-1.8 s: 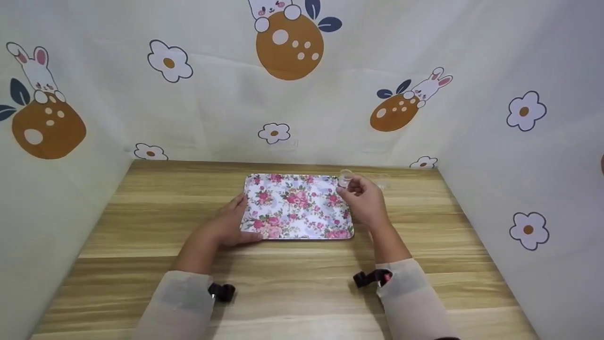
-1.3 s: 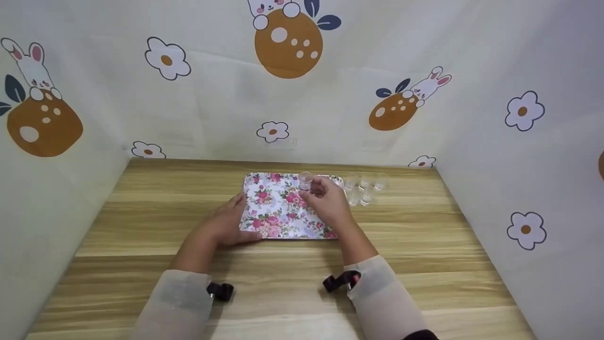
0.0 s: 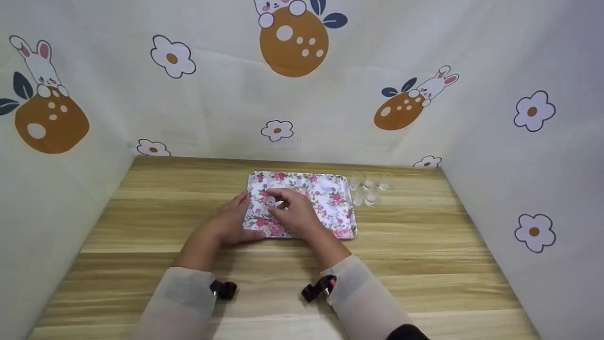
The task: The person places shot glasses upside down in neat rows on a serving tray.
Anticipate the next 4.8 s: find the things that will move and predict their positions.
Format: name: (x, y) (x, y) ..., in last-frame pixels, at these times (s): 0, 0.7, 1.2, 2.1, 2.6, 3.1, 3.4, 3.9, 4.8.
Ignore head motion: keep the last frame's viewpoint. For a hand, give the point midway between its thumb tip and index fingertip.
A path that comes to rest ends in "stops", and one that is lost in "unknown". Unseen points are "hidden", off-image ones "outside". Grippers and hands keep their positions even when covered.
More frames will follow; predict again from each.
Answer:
clear shot glass: (384, 183) (384, 183) (384, 183) (384, 183) (384, 183) (385, 184) (385, 183) (388, 182) (351, 166)
right hand: (263, 204) (269, 200) (314, 182) (376, 173) (388, 180) (383, 188) (381, 188) (385, 184) (344, 171)

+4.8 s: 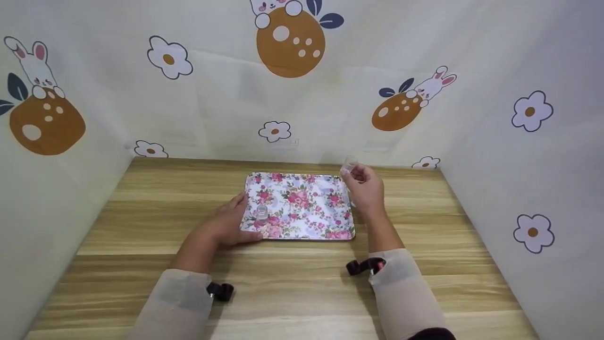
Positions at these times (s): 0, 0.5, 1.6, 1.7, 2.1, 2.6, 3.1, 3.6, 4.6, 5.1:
clear shot glass: (348, 167) (304, 174) (280, 203) (278, 206) (277, 212) stops
right hand: (342, 172) (298, 182) (274, 205) (272, 208) (271, 213) (299, 192) (343, 186) (368, 179) (364, 201) (364, 200)

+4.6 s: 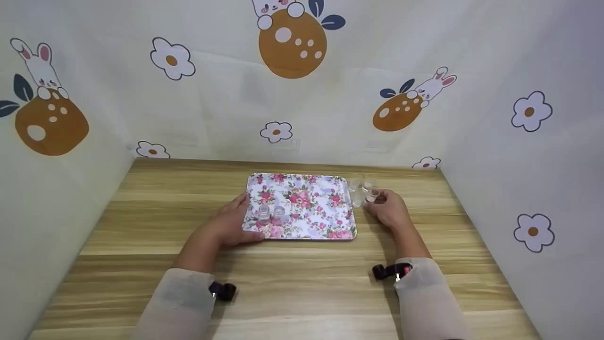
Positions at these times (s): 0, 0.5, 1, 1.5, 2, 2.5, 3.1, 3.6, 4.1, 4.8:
clear shot glass: (372, 195) (372, 195) (375, 189) (377, 180) (340, 183) (310, 187) (297, 193) (298, 192) (297, 202) (295, 211)
right hand: (365, 201) (365, 200) (370, 193) (368, 186) (332, 191) (302, 195) (295, 198) (295, 196) (291, 204) (287, 212)

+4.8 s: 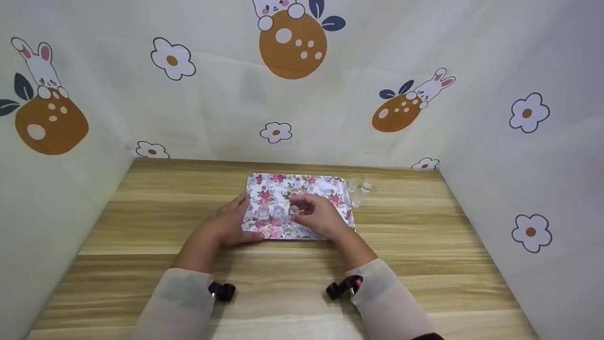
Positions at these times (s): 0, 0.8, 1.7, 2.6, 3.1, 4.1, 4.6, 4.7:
clear shot glass: (367, 185) (367, 185) (367, 185) (368, 185) (369, 184) (374, 171) (338, 171) (333, 174)
right hand: (286, 212) (333, 186) (373, 181) (365, 188) (366, 189) (366, 178) (330, 183) (325, 185)

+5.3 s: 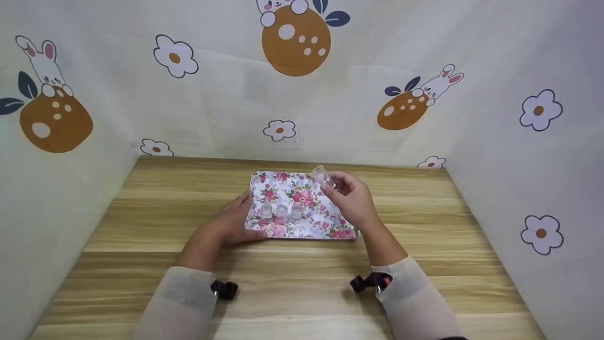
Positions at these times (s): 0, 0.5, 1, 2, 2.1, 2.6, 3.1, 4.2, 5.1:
clear shot glass: (321, 175) (320, 193) (312, 210) stops
clear shot glass: (360, 198) (360, 198) (360, 198) (360, 198) (360, 198) (360, 198) (361, 198) (355, 192) (340, 190)
right hand: (319, 185) (314, 193) (305, 211) (357, 186) (361, 186) (360, 192) (358, 199) (352, 197) (331, 201)

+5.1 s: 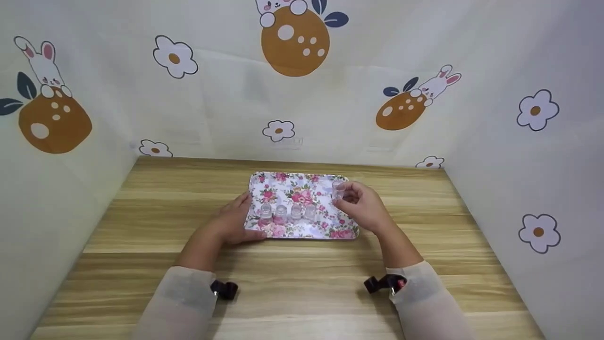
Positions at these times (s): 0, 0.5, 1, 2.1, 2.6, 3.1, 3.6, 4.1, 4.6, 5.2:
clear shot glass: (339, 190) (332, 190) (335, 197) (326, 213) stops
right hand: (330, 200) (331, 193) (328, 199) (325, 205) (347, 194) (356, 192) stops

